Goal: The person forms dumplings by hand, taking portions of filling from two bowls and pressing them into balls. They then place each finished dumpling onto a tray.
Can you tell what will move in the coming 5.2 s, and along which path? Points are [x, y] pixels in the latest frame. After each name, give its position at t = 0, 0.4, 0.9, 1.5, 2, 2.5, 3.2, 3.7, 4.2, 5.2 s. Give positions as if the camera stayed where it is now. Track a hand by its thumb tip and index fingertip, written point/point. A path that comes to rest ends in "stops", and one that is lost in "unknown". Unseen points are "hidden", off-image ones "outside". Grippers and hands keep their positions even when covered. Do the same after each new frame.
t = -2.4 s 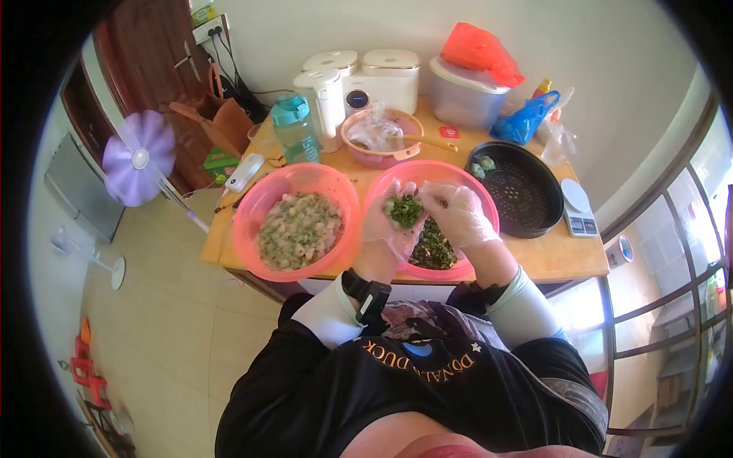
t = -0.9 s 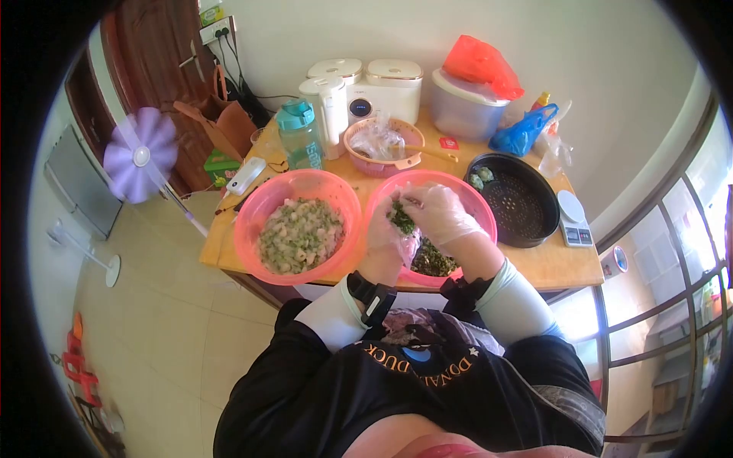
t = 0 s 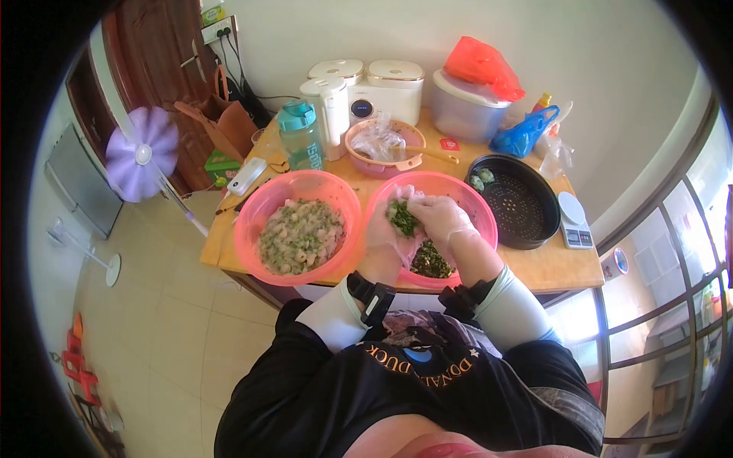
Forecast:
green herb-coated dumpling ball: [401, 216] [397, 215] [393, 217] [395, 221] [392, 209] [395, 207] [397, 213] [397, 213] [393, 214] [436, 203]
left hand: [391, 192]/[405, 189] [390, 198]/[401, 189] [394, 193]/[403, 191] [392, 191]/[401, 192] [383, 190]/[396, 195] [384, 193]/[398, 195] [387, 194]/[400, 191] [388, 193]/[396, 193] [380, 192]/[386, 189] [413, 172]/[444, 179]
right hand: [411, 206]/[408, 214] [409, 210]/[405, 214] [394, 215]/[393, 211] [401, 218]/[398, 214] [399, 226]/[399, 227] [400, 231]/[393, 222] [394, 223]/[387, 201] [399, 219]/[395, 209] [406, 216]/[402, 195] [443, 181]/[432, 181]

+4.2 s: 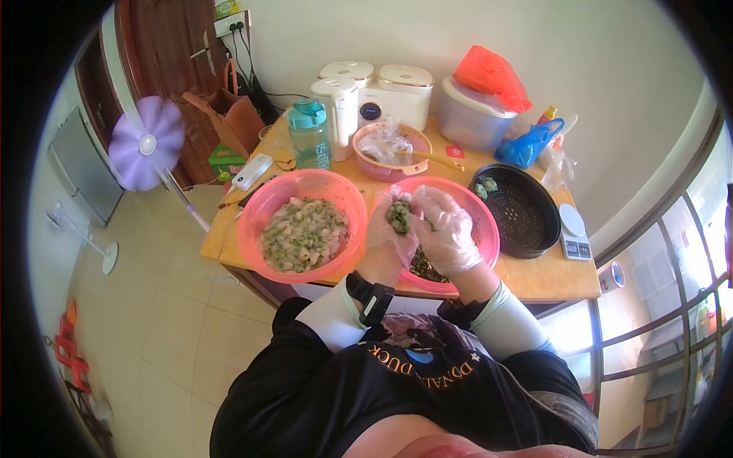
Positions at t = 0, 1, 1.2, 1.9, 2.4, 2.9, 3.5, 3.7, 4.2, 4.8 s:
green herb-coated dumpling ball: [399, 216] [441, 208] [454, 207] [463, 222] [417, 194] [412, 197] [407, 201] [411, 209] stops
left hand: [387, 194]/[393, 191] [421, 177]/[450, 185] [438, 177]/[454, 184] [475, 223]/[482, 216] [413, 171]/[422, 178] [433, 195]/[440, 190] [401, 176]/[407, 175] [404, 184]/[413, 180] [401, 184]/[415, 181] [391, 178]/[417, 178]
right hand: [413, 219]/[410, 199] [450, 187]/[439, 187] [469, 192]/[459, 190] [464, 203]/[458, 198] [461, 180]/[443, 184] [447, 181]/[434, 186] [429, 196]/[426, 188] [416, 205]/[410, 192] [416, 206]/[415, 183] [425, 206]/[421, 185]

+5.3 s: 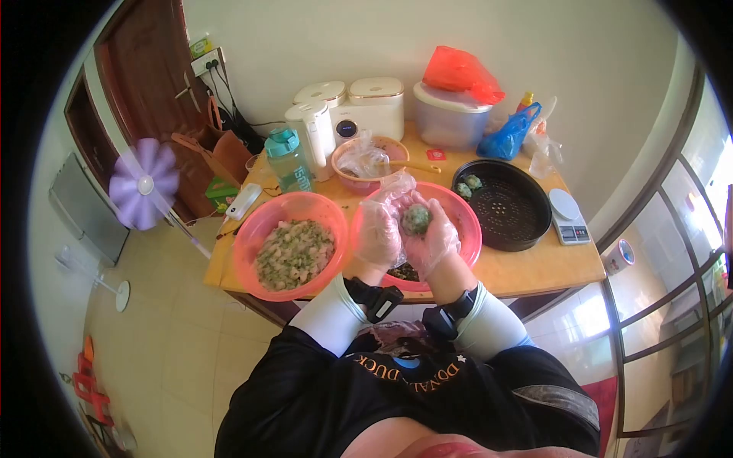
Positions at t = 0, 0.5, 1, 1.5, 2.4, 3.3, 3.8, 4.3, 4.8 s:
green herb-coated dumpling ball: [416, 219] [418, 223] [420, 227] [383, 210] hidden hidden hidden [381, 229] [413, 219]
left hand: [384, 204]/[417, 192] [434, 231]/[445, 218] [438, 228]/[440, 224] [371, 187]/[382, 190] [407, 222]/[403, 202] [395, 213]/[415, 204] [387, 204]/[406, 193] [369, 196]/[385, 197] [382, 180]/[404, 176]
right hand: [431, 198]/[413, 193] [425, 210]/[414, 207] [459, 199]/[414, 204] [424, 194]/[396, 194] [377, 228]/[373, 212] [390, 232]/[387, 207] [388, 224]/[381, 190] [384, 216]/[380, 223] [429, 199]/[409, 197]

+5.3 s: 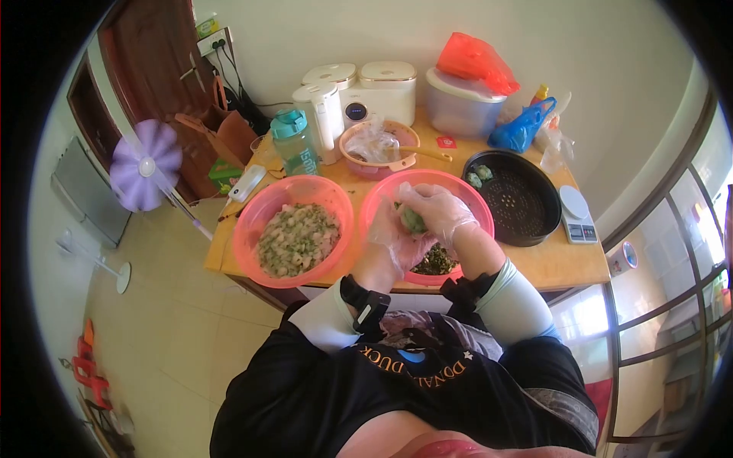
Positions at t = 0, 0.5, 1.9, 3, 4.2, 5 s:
green herb-coated dumpling ball: [412, 219] [402, 214] [429, 206] [477, 200] [475, 197] hidden
left hand: [392, 191]/[427, 189] [384, 188]/[402, 180] [407, 189]/[455, 216] [402, 207]/[412, 211] [405, 208]/[407, 204] [281, 198]/[291, 190]
right hand: [405, 187]/[401, 200] [408, 176]/[408, 170] [426, 222]/[416, 210] [478, 210]/[470, 194] [489, 207]/[489, 202] [483, 186]/[475, 184]

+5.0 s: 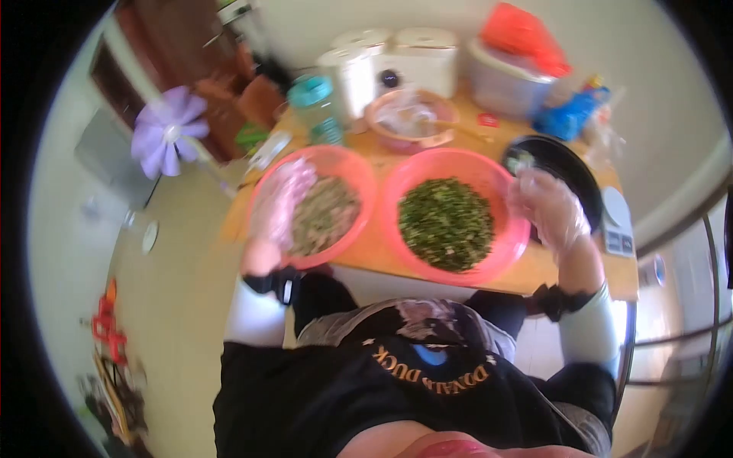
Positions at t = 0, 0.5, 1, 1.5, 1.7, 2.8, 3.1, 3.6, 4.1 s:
handful of pale diced filling: hidden hidden hidden [293, 209] [272, 181] [296, 214] stops
left hand: [291, 175]/[304, 164] [307, 232]/[318, 206] [290, 219]/[302, 202] [290, 216]/[299, 209] [280, 185]/[284, 172] [285, 198]/[287, 191] stops
right hand: [522, 181]/[514, 175] [445, 222]/[453, 213] [445, 226]/[452, 219] [446, 228]/[453, 224] [445, 229]/[452, 225] [307, 210]/[301, 203] [306, 210]/[299, 203] [303, 216]/[297, 197] [308, 215]/[304, 211]

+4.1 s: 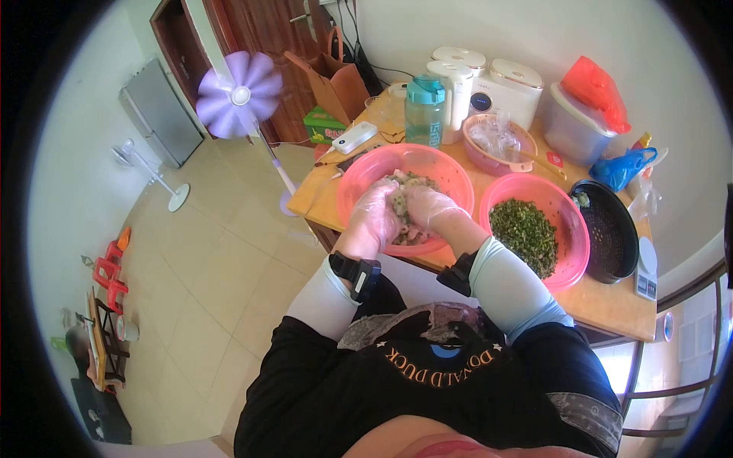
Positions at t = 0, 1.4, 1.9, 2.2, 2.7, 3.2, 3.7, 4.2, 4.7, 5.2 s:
left hand: [397, 181]/[403, 174] [382, 178]/[392, 174] [385, 177]/[394, 170] [390, 177]/[401, 171] [390, 178]/[401, 171] [393, 181]/[400, 175] [396, 173]/[402, 173] [399, 174]/[406, 177] [387, 179]/[398, 169] [380, 182]/[392, 161]
right hand: [410, 206]/[401, 201] [390, 194]/[392, 178] [401, 191]/[395, 184] [396, 190]/[393, 184] [401, 185]/[397, 185] [399, 190]/[396, 186] [400, 193]/[396, 192] [397, 193]/[399, 197] [404, 194]/[404, 194] [399, 183]/[395, 178]

